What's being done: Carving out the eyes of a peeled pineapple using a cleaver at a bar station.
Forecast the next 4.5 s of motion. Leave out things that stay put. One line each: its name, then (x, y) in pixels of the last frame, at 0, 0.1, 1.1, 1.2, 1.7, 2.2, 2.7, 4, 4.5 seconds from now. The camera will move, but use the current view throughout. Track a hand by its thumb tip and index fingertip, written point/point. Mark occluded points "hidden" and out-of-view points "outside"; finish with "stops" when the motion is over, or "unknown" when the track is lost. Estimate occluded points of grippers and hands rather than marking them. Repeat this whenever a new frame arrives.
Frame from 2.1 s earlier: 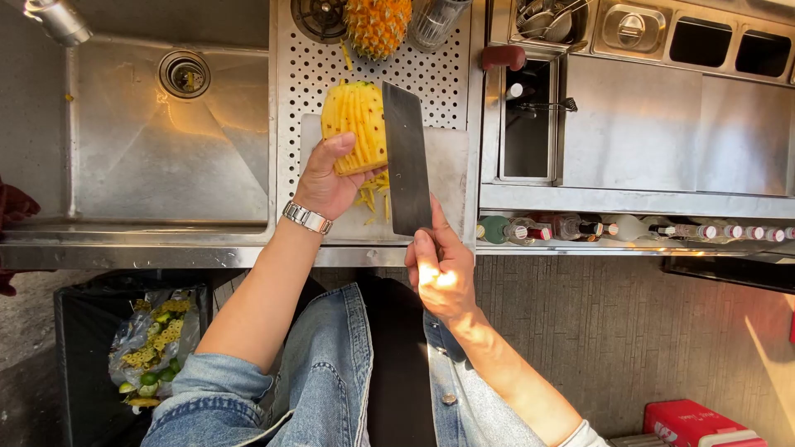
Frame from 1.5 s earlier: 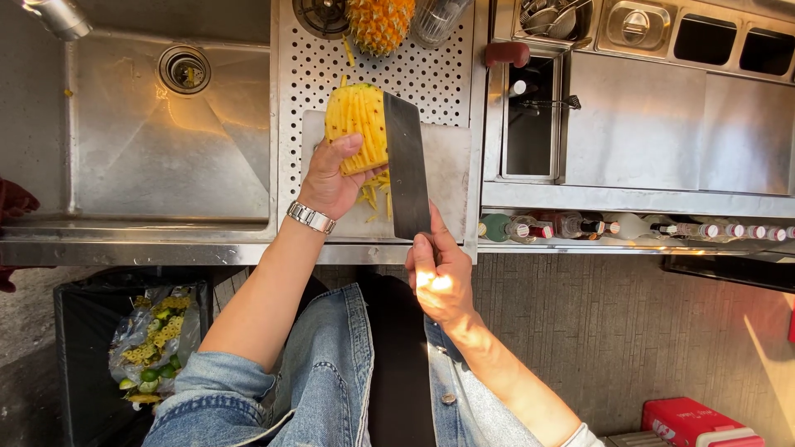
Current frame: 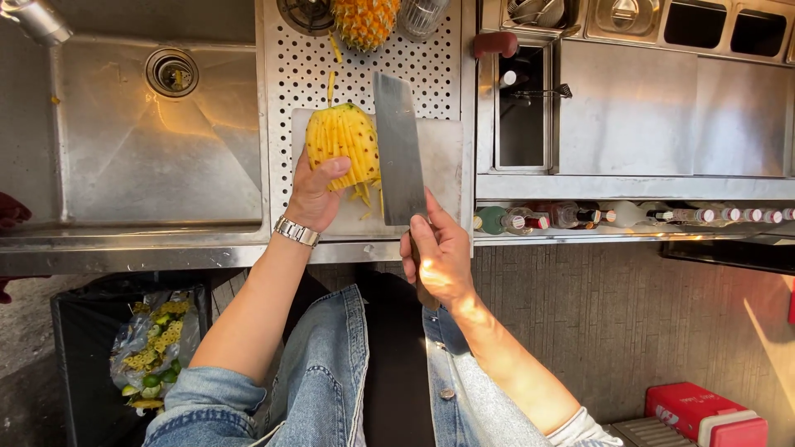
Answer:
peeled yellow pineapple: (343, 145) (341, 145) (360, 166) (355, 163) (358, 164) (341, 159) (346, 162) (357, 170) (346, 165)
steel cleaver with wooden handle: (399, 151) (396, 153) (401, 117) (395, 129) (408, 151) (392, 171) (398, 164) (400, 146) (400, 146)
left hand: (341, 163)/(340, 131) (341, 162)/(340, 130) (369, 182)/(362, 143) (363, 178)/(356, 141) (361, 185)/(360, 141) (344, 187)/(341, 133) (352, 191)/(348, 133) (364, 193)/(360, 143) (358, 191)/(333, 137)
right hand: (414, 220)/(416, 185) (412, 221)/(413, 187) (413, 180)/(413, 149) (408, 194)/(410, 161) (415, 213)/(425, 185) (412, 238)/(414, 205) (412, 228)/(412, 194) (413, 202)/(416, 171) (416, 215)/(421, 175)

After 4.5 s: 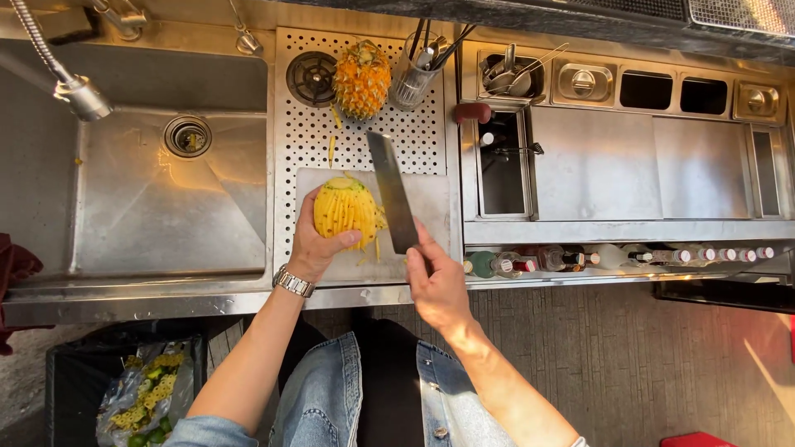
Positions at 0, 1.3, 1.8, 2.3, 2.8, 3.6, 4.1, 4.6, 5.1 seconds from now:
peeled yellow pineapple: (345, 211) (345, 212) (327, 210) (332, 168) (334, 170) (334, 166) (344, 173) (337, 171) (317, 145)
steel cleaver with wooden handle: (393, 194) (408, 188) (390, 234) (379, 210) (381, 207) (379, 188) (381, 178) (383, 204) (381, 248)
left hand: (356, 234)/(334, 188) (362, 229)/(331, 191) (311, 224)/(340, 201) (348, 190)/(333, 156) (354, 187)/(336, 156) (361, 193)/(339, 151) (369, 203)/(337, 150) (360, 199)/(331, 147) (332, 165)/(308, 127)
right hand: (408, 253)/(412, 218) (418, 243)/(427, 210) (415, 281)/(412, 255) (403, 275)/(401, 246) (401, 271)/(402, 240) (398, 257)/(401, 229) (397, 248)/(402, 221) (398, 270)/(402, 242) (407, 306)/(405, 278)

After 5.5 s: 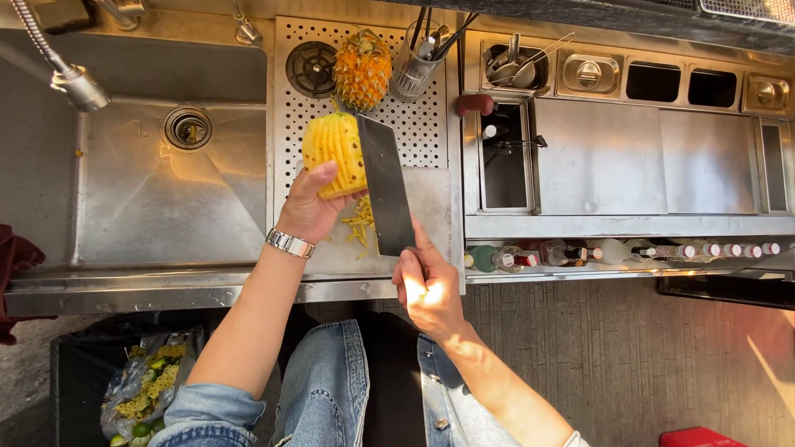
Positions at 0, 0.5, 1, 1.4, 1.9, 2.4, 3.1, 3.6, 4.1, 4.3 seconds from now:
peeled yellow pineapple: (335, 154) (341, 158) (341, 160) (362, 178) (357, 183) (341, 175) (364, 190) (358, 187) (347, 187) (348, 186)
steel cleaver with wooden handle: (386, 187) (391, 193) (390, 197) (401, 153) (402, 159) (388, 188) (397, 143) (392, 151) (395, 186) (395, 186)
left hand: (329, 166)/(349, 148) (339, 170)/(355, 151) (340, 169)/(352, 151) (368, 189)/(368, 167) (369, 205)/(352, 163) (352, 194)/(341, 154) (377, 212)/(362, 169) (371, 212)/(350, 164) (358, 213)/(345, 162) (360, 214)/(345, 160)
right hand: (403, 255)/(407, 216) (404, 258)/(407, 223) (405, 260)/(407, 227) (408, 220)/(417, 186) (409, 231)/(420, 195) (403, 250)/(404, 219) (409, 207)/(412, 176) (402, 219)/(411, 196) (412, 244)/(414, 215) (413, 244)/(413, 215)

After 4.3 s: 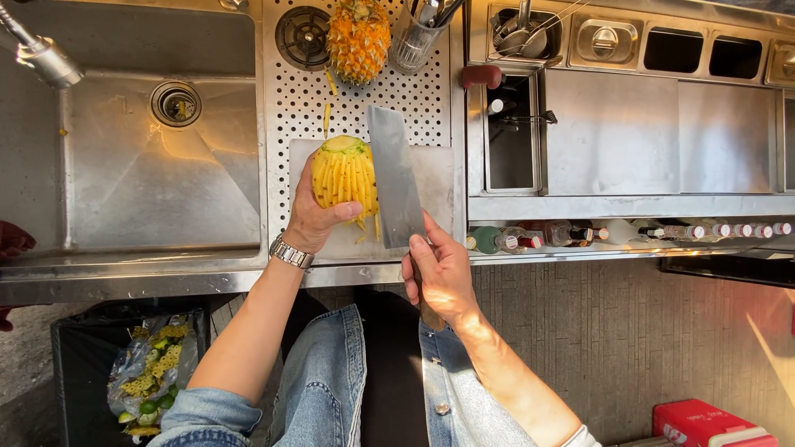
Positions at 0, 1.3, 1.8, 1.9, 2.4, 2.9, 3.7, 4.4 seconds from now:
peeled yellow pineapple: (344, 178) (345, 176) (347, 180) (352, 184) (335, 188) (334, 175) (333, 162) (336, 163)
steel cleaver with wooden handle: (395, 178) (382, 174) (384, 182) (384, 172) (396, 178) (390, 192) stops
left hand: (358, 209)/(341, 148) (367, 202)/(330, 148) (370, 204)/(333, 153) (375, 210)/(338, 158) (345, 210)/(328, 169) (335, 197)/(340, 164) (351, 181)/(329, 148) (352, 181)/(332, 150)
right hand: (413, 240)/(414, 207) (404, 236)/(407, 200) (405, 241)/(407, 207) (404, 231)/(407, 196) (416, 227)/(420, 198) (413, 257)/(417, 225) (402, 258)/(405, 223) (404, 257)/(406, 222)

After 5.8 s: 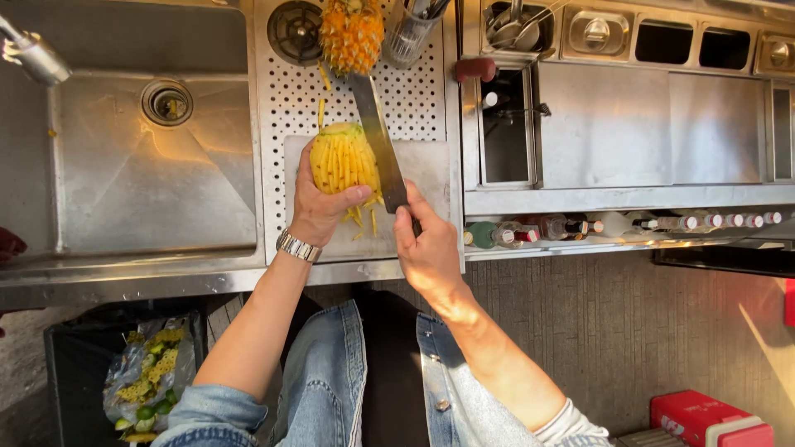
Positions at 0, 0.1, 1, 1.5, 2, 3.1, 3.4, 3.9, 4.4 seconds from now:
peeled yellow pineapple: (344, 163) (342, 162) (322, 129) (317, 133) (325, 141) (355, 164) (346, 160) (354, 170) (342, 168)
steel cleaver with wooden handle: (378, 144) (379, 155) (383, 194) (402, 176) (381, 177) (399, 125) (391, 164) (404, 135) (396, 167)
left hand: (367, 190)/(337, 133) (365, 184)/(334, 131) (340, 152)/(317, 112) (299, 146)/(324, 116) (317, 157)/(337, 129) (357, 179)/(368, 154) (348, 175)/(357, 154) (355, 183)/(357, 159) (344, 189)/(344, 156)
right hand: (400, 211)/(404, 177) (401, 216)/(404, 183) (407, 254)/(410, 224) (417, 252)/(428, 207) (402, 247)/(408, 208) (409, 195)/(406, 164) (404, 228)/(406, 190) (413, 200)/(419, 162) (413, 228)/(411, 195)

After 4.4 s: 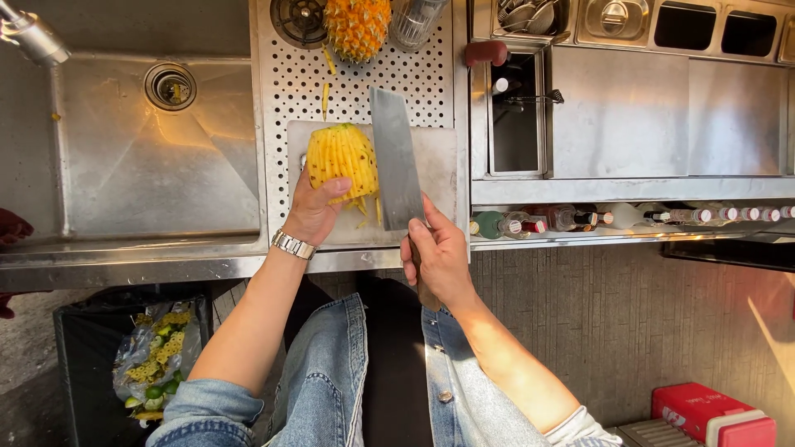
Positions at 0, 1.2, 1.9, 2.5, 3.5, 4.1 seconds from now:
peeled yellow pineapple: (342, 161) (350, 171) (344, 177) (335, 185) (340, 178) (359, 190)
steel cleaver with wooden handle: (396, 160) (391, 148) (408, 169) (401, 184) (390, 182) (399, 154)
left hand: (343, 183)/(343, 149) (357, 193)/(354, 151) (340, 205)/(348, 159) (327, 208)/(339, 169) (346, 200)/(344, 152) (368, 215)/(361, 161)
right hand: (413, 223)/(411, 189) (408, 207)/(414, 178) (426, 227)/(422, 197) (423, 242)/(420, 209) (409, 241)/(404, 211) (414, 212)/(413, 183)

